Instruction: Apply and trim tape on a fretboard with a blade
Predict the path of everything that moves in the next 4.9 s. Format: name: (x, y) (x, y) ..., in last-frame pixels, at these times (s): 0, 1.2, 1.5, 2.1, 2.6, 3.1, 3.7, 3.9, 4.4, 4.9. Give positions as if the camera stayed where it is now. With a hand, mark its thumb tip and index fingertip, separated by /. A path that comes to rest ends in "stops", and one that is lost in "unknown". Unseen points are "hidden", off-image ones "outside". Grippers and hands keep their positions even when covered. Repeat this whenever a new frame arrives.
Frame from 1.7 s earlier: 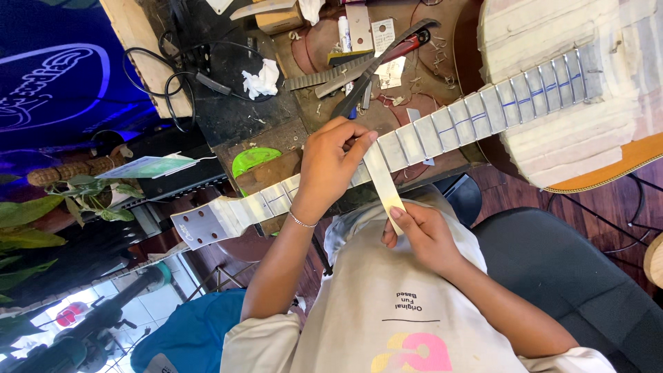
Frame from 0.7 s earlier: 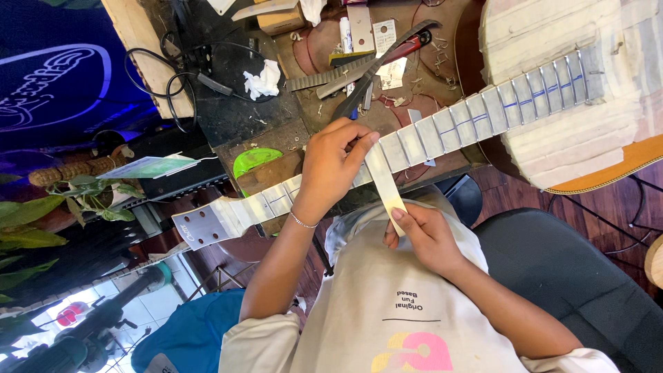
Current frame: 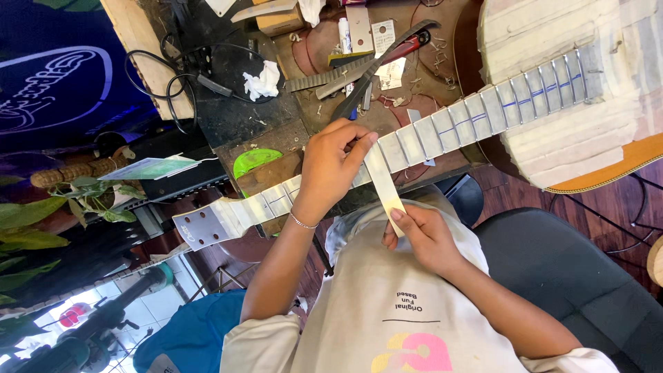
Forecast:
masking tape roll: (398, 222) (398, 221) (397, 219) (397, 218) (391, 205) (387, 184) (381, 184) (381, 184) (395, 211) (399, 215)
flat steel blade: (416, 122) (416, 122) (416, 122) (416, 122) (416, 122) (416, 122) (416, 122) (416, 136) (416, 173) (397, 200)
strip of masking tape: (380, 174) (379, 173) (378, 170) (377, 165) (377, 165) stops
left hand: (372, 134)/(373, 142) (373, 134)/(370, 140) (367, 131)/(367, 129) (378, 156)/(379, 137) (378, 161)/(376, 135) (378, 148)/(369, 125) (374, 194)/(360, 185) (389, 184)/(380, 188) (395, 207)/(396, 212) (392, 209)/(398, 211)
right hand: (391, 211)/(387, 242) (392, 207)/(387, 239) (392, 208)/(388, 239) (394, 207)/(389, 237) (388, 198)/(391, 221) (407, 172)/(403, 179) (422, 150)/(437, 147) (422, 150)/(437, 151) (428, 180)/(437, 169) (431, 185)/(412, 188)

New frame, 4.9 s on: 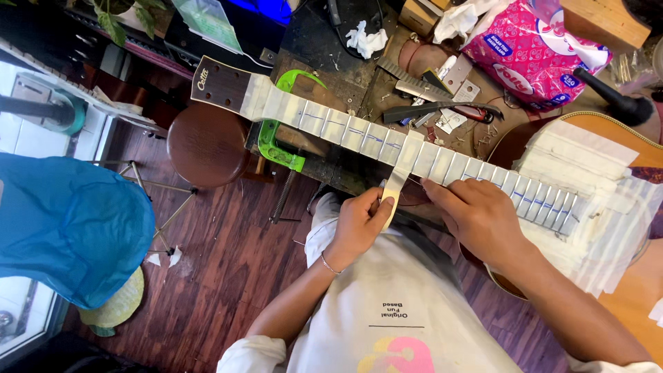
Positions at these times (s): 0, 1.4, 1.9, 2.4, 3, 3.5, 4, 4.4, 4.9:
masking tape roll: (385, 209) (390, 187) (377, 176) stops
flat steel blade: (416, 182) (451, 182) (379, 145) (392, 119) (387, 101) (387, 108) (387, 108) (387, 108) (405, 144)
left hand: (387, 200)/(388, 205) (403, 191)/(395, 178) (375, 135)/(375, 136) (392, 108)/(389, 110) (392, 98)/(389, 100) (387, 97)/(386, 101) (388, 96)/(386, 101) (388, 97)/(386, 101) (412, 141)/(392, 143)
right hand: (441, 196)/(428, 187) (453, 207)/(457, 186) (451, 152)/(447, 141) (508, 259)/(460, 254) (428, 136)/(412, 110) (411, 141)/(418, 141) (410, 147)/(421, 132) (407, 163)/(426, 123) (410, 174)/(421, 144)

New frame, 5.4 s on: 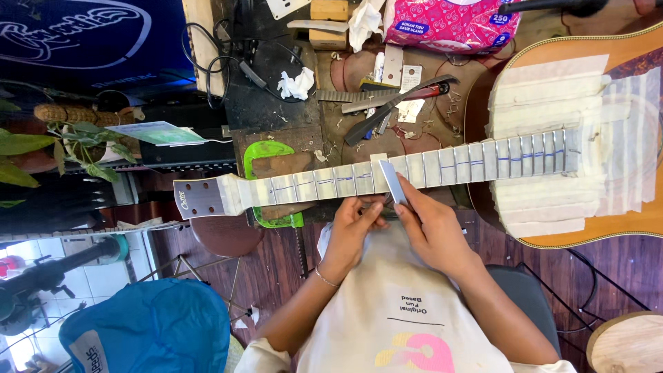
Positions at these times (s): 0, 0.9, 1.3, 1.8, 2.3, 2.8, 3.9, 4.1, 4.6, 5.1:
flat steel blade: (394, 183) (386, 183) (389, 194) (395, 213) (400, 214) (395, 211) (393, 218) (400, 187) (388, 185) (390, 225)
left hand: (379, 204)/(376, 195) (379, 201)/(379, 201) (377, 202)/(379, 202) (372, 202)/(378, 205) (370, 199)/(377, 199) (374, 203)/(376, 202) (360, 200)/(371, 205) (369, 206)/(375, 214) (362, 177)/(365, 176) (371, 192)/(376, 185)
right hand: (402, 208)/(398, 178) (396, 207)/(391, 175) (403, 218)/(393, 187) (406, 235)/(393, 202) (414, 237)/(400, 202) (411, 235)/(395, 203) (409, 240)/(391, 207) (415, 213)/(407, 180) (400, 206)/(393, 177) (406, 245)/(390, 217)

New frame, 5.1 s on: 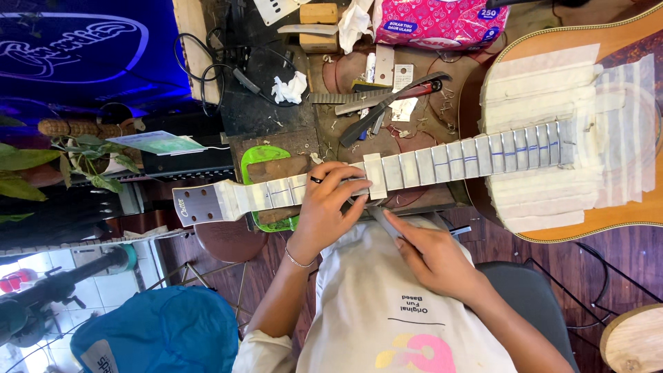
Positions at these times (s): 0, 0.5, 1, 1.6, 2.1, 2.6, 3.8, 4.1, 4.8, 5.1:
flat steel blade: (386, 225) (393, 211) (395, 210) (399, 211) (389, 190) (378, 183) (374, 180) (376, 176) (372, 177) (378, 173)
left hand: (365, 192)/(370, 185) (368, 192)/(374, 190) (376, 191)/(374, 193) (363, 132)/(360, 131) (348, 131)/(359, 137) (364, 142)/(365, 150) (368, 149)/(365, 157) (363, 138)/(364, 149) (361, 136)/(363, 146) (356, 133)/(360, 144)
right hand: (403, 244)/(387, 217) (408, 233)/(394, 205) (411, 232)/(398, 204) (417, 233)/(403, 205) (402, 213)/(395, 181) (389, 206)/(385, 173) (383, 206)/(382, 174) (385, 202)/(386, 170) (379, 203)/(380, 171) (383, 199)/(386, 167)

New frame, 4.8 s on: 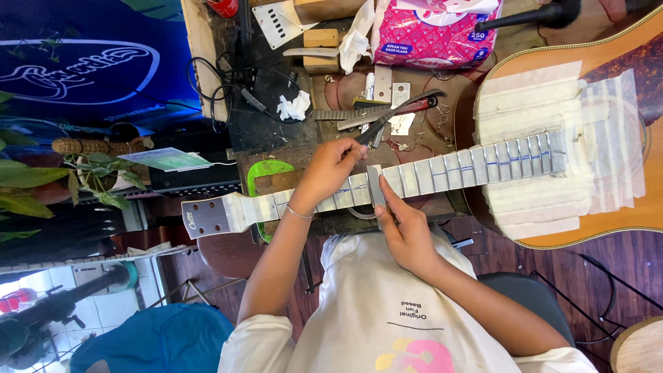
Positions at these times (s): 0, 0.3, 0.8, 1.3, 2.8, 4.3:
left hand: (363, 148)/(366, 158) (359, 146)/(363, 156) (360, 145)/(362, 156) (361, 149)/(365, 155) (357, 146)/(364, 150) (361, 166)/(361, 170)
right hand: (382, 212)/(382, 181) (386, 208)/(388, 177) (383, 210)/(383, 179) (386, 210)/(387, 180) (388, 218)/(389, 188) (396, 209)/(393, 181)

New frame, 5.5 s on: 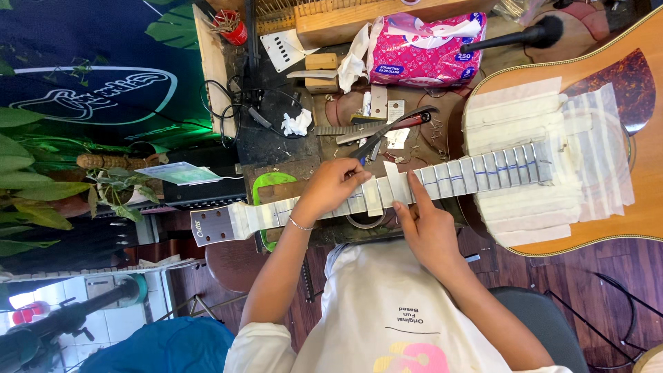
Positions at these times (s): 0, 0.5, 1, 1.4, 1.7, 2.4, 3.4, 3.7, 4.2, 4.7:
flat steel blade: (396, 184) (397, 186) (393, 182) (393, 188) (393, 188) (394, 191) (405, 171) (426, 153) (416, 129) (437, 167)
left hand: (367, 175)/(362, 180) (363, 165)/(352, 182) (382, 212)/(376, 168) (382, 214)/(374, 166) (382, 219)/(370, 164) (351, 170)/(357, 158) (410, 95)/(418, 83) (402, 70)/(398, 87) (382, 135)/(374, 95) (383, 211)/(372, 169)
right hand: (400, 203)/(411, 174) (404, 212)/(421, 174) (399, 209)/(412, 173) (418, 207)/(430, 175) (414, 195)/(414, 169) (392, 200)/(383, 173) (406, 175)/(388, 160) (420, 149)/(406, 136) (420, 136)/(411, 94) (436, 168)/(424, 139)

